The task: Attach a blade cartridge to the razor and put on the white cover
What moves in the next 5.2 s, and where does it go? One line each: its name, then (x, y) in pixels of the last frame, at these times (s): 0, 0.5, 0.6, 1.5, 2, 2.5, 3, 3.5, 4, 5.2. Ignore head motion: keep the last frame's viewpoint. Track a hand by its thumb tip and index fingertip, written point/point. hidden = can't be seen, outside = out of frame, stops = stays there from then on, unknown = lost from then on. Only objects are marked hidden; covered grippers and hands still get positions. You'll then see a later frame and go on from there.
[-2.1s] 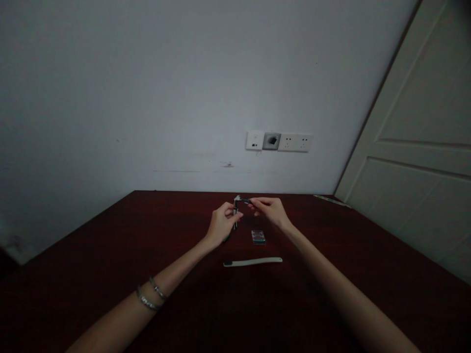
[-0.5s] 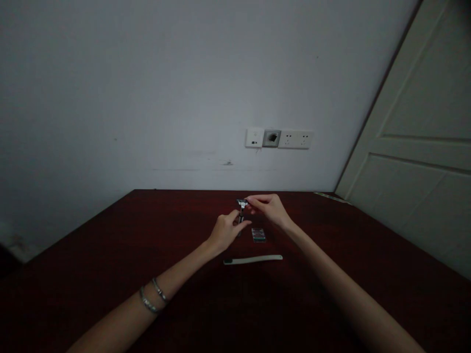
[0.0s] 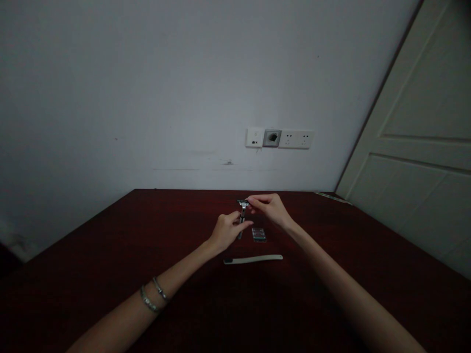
razor with silver and black handle: (242, 219) (241, 220) (241, 220) (234, 210) (236, 215) (239, 228) (240, 232) stops
green and black blade cartridge: (244, 202) (242, 203) (242, 203) (230, 191) (234, 197) (237, 215) (237, 219) stops
green and black blade cartridge: hidden hidden hidden (226, 236) (226, 236) (227, 233) (228, 235) (233, 229) (244, 225) (260, 237)
left hand: (251, 224)/(245, 224) (250, 221)/(244, 227) (249, 220)/(244, 227) (236, 202)/(239, 198) (237, 209)/(240, 213) (228, 241)/(223, 236) (225, 240)/(222, 240) (227, 230)/(227, 230) (239, 225)/(238, 225) (237, 225)/(236, 222)
right hand: (248, 200)/(245, 202) (247, 201)/(246, 208) (247, 201)/(245, 207) (245, 209)/(247, 217) (236, 226)/(241, 234) (238, 240)/(243, 236) (239, 244)/(243, 238) (241, 227)/(247, 233) (246, 222)/(244, 226) (262, 232)/(259, 234)

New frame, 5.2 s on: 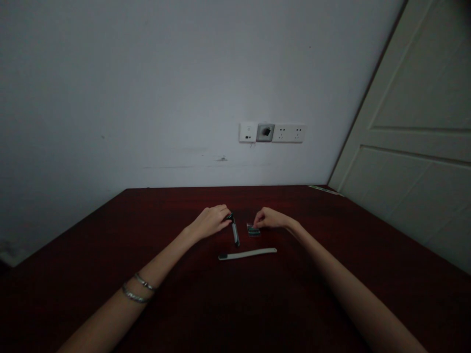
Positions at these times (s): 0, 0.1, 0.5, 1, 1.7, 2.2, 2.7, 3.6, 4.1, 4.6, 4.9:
razor with silver and black handle: (235, 230) (235, 230) (235, 230) (233, 226) (292, 209) (324, 222) (325, 221) (329, 227) stops
green and black blade cartridge: (230, 216) (230, 216) (230, 216) (229, 216) (285, 198) (317, 212) stops
green and black blade cartridge: (254, 231) (254, 232) (254, 231) (254, 231) (254, 231) (254, 230) (254, 229) (287, 233) (348, 228) (348, 233) (346, 233)
clear plastic cartridge case: (253, 229) (253, 229) (253, 229) (253, 229) (253, 229) (254, 228) (253, 227) (286, 230) (347, 226) (347, 231) (345, 230)
left hand: (231, 221)/(230, 218) (231, 221)/(230, 218) (229, 219)/(228, 217) (220, 209)/(220, 209) (244, 230)/(245, 222) (252, 236)/(253, 222) (253, 234)/(253, 221) (284, 245)/(283, 222) (250, 240)/(252, 241) (250, 250)/(252, 247) (254, 254)/(254, 253)
right hand: (256, 227)/(254, 228) (256, 227)/(254, 229) (254, 224)/(253, 225) (230, 232)/(235, 227) (293, 213)/(292, 207) (326, 227)/(324, 223) (323, 223)/(322, 218) (293, 243)/(284, 225) (355, 234)/(340, 222) (353, 234)/(344, 224) (350, 231)/(342, 214)

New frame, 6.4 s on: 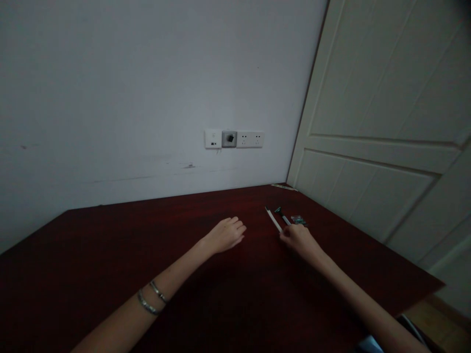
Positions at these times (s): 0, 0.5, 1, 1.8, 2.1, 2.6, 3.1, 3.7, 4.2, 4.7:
razor with silver and black handle: (286, 220) (286, 220) (286, 220) (286, 220) (286, 220) (286, 220) (286, 220) (286, 220) (286, 220) (265, 207)
green and black blade cartridge: (277, 210) (277, 210) (277, 210) (277, 210) (277, 210) (277, 210) (277, 210) (277, 210) (279, 210) (257, 191)
left hand: (244, 236)/(243, 233) (238, 237)/(234, 233) (223, 239)/(219, 236) (186, 235)/(184, 226) (185, 235)/(184, 227) (183, 235)/(184, 228) (183, 234)/(183, 228) (182, 234)/(183, 228) (183, 234)/(183, 227) (201, 218)/(203, 217)
right hand: (282, 234)/(284, 240) (284, 233)/(287, 238) (272, 227)/(279, 227) (227, 227)/(228, 220) (228, 227)/(229, 221) (229, 227)/(229, 222) (229, 228)/(228, 222) (287, 216)/(288, 216) (288, 223)/(291, 221) (266, 209)/(267, 209)

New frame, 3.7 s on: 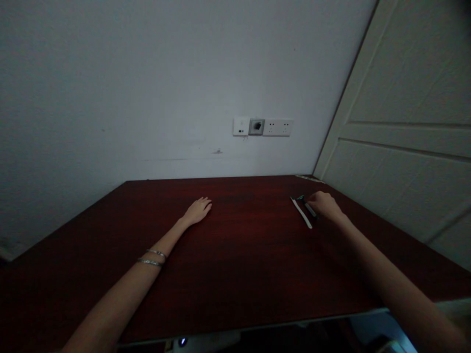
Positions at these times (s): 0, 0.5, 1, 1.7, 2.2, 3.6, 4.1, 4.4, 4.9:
razor with silver and black handle: (309, 208) (307, 206) (288, 189) (257, 192) (209, 209) (218, 210) (218, 209) (221, 209) (223, 210)
green and black blade cartridge: (300, 198) (301, 198) (280, 176) (249, 181) (210, 195) (218, 200) stops
white toothbrush with dark bristles: (302, 213) (302, 213) (302, 213) (302, 213) (301, 211) (285, 209) (242, 211) (236, 213) (239, 209)
left hand: (211, 205)/(211, 201) (211, 205)/(211, 201) (227, 193)/(229, 194) (257, 187)/(257, 194) (210, 205)/(206, 209) (220, 205)/(212, 209) (220, 207)/(215, 209) (222, 208)/(217, 209) (224, 204)/(217, 208)
right hand: (309, 202)/(310, 203) (310, 209)/(313, 208) (289, 191)/(290, 192) (257, 199)/(259, 200) (290, 202)/(296, 207) (283, 208)/(287, 213) (240, 212)/(242, 214) (234, 214)/(236, 215) (238, 207)/(240, 207)

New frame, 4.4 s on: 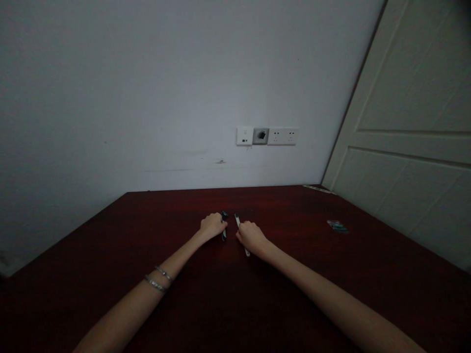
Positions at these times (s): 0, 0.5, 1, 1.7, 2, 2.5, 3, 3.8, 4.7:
green and black blade cartridge: (339, 228) (339, 228) (339, 228) (338, 227) (336, 224) (287, 213) (264, 222) (254, 225) (252, 226)
clear plastic cartridge case: (338, 227) (338, 227) (338, 227) (337, 224) (334, 222) (286, 210) (262, 219) (253, 222) (252, 224)
left hand: (226, 223)/(221, 224) (228, 220)/(220, 224) (232, 210)/(227, 216) (245, 210)/(241, 216) (244, 210)/(240, 217) (261, 223)/(257, 210) (259, 233)/(258, 215) (252, 232)/(250, 218) (226, 206)/(225, 205)
right hand: (239, 232)/(241, 232) (243, 224)/(246, 224) (331, 218)/(331, 203) (342, 231)/(333, 215) (340, 228)/(334, 212) (292, 217)/(286, 195) (268, 228)/(262, 203) (268, 232)/(263, 212) (264, 232)/(256, 214)

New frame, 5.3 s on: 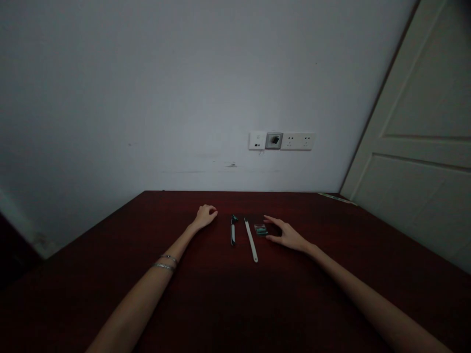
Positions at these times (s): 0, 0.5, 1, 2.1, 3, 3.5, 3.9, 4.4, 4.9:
razor with silver and black handle: (233, 231) (233, 231) (233, 231) (235, 236) (251, 220) (256, 230) (259, 230) (258, 242) (258, 243)
green and black blade cartridge: (235, 218) (235, 218) (235, 218) (236, 219) (252, 195) (256, 206) (260, 204) (247, 222) (248, 225)
left hand: (217, 212)/(217, 211) (217, 216)/(216, 211) (218, 215)/(217, 212) (238, 231)/(231, 229) (252, 212)/(247, 222) (257, 223)/(250, 233) (243, 205)/(240, 219) (240, 203)/(259, 210) (241, 207)/(260, 212)
right hand: (268, 238)/(264, 215) (284, 223)/(281, 215) (283, 224)/(282, 218) (284, 224)/(282, 218) (263, 215)/(258, 211) (256, 218)/(251, 215) (259, 218)/(255, 216) (254, 227)/(247, 236) (252, 229)/(250, 243)

